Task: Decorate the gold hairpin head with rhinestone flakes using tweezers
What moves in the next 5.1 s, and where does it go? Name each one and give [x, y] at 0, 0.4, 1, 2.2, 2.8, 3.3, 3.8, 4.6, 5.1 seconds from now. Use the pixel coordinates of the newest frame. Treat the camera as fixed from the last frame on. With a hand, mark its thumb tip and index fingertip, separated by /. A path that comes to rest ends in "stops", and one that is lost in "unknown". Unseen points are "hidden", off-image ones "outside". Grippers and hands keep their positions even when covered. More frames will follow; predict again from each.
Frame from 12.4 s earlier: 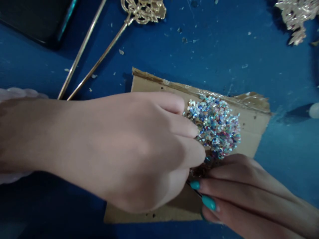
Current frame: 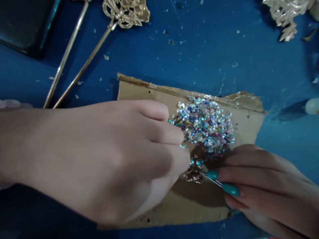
metal tweezers: [219, 184] [292, 194] [268, 156] [245, 131] [228, 142] [245, 192] [278, 212] hidden hidden
left hand: [168, 168]/[158, 173] [179, 173]/[157, 175] [166, 160]/[172, 158] [165, 120]/[175, 107] [165, 134]/[174, 121] [144, 187]/[181, 152] unknown
right hand: [229, 206]/[219, 194] [233, 173]/[240, 179] [243, 160]/[233, 142] [212, 136]/[223, 114] [203, 141]/[212, 123] [220, 190]/[221, 173] [241, 190]/[236, 194] unknown

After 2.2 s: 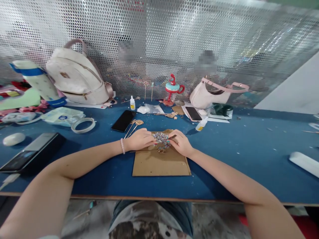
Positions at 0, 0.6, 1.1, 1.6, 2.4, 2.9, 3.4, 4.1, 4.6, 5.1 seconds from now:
metal tweezers: [172, 137] [172, 142] [173, 147] [176, 145] [177, 142] stops
left hand: [153, 145]/[155, 139] [154, 148]/[155, 142] [149, 163]/[157, 146] [137, 120]/[163, 124] [143, 125]/[168, 136] [145, 124]/[168, 136] [145, 123]/[167, 137] [146, 125]/[167, 137] [144, 121]/[165, 133] [143, 120]/[163, 130]
right hand: [166, 142]/[165, 135] [165, 145]/[164, 138] [167, 148]/[166, 145] [170, 145]/[166, 143] [174, 143]/[170, 139] [175, 142]/[172, 141] [175, 142]/[173, 144] [174, 142]/[173, 141] stops

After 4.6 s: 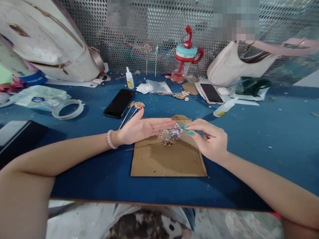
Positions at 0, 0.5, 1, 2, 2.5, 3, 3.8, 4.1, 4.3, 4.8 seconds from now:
metal tweezers: [196, 131] [194, 134] [191, 137] [187, 144] [184, 149] [177, 162] [175, 166] stops
left hand: [144, 104]/[174, 121] [142, 102]/[171, 116] [142, 101]/[171, 115] [136, 99]/[173, 121] [157, 159]/[139, 145] [154, 174]/[141, 155] [155, 180]/[142, 159] [156, 181]/[141, 159] stops
right hand: [187, 130]/[185, 131] [186, 132]/[182, 131] [185, 134]/[181, 135] [181, 143]/[181, 141] [180, 150]/[179, 151] [172, 168]/[170, 166] [170, 172]/[169, 171] [171, 170]/[169, 170] [171, 170]/[170, 170] [170, 173]/[168, 170]

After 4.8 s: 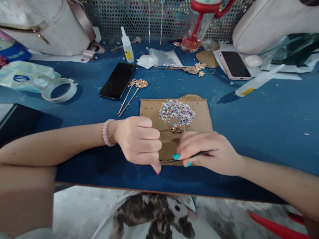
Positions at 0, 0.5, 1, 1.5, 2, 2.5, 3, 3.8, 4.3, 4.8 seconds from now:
right hand: [180, 165]/[178, 162] [181, 162]/[178, 163] [180, 164]/[178, 162] [180, 164]/[179, 163] [181, 163]/[180, 162] [178, 163]/[177, 160] [180, 157]/[179, 158] [179, 163]/[177, 162] stops

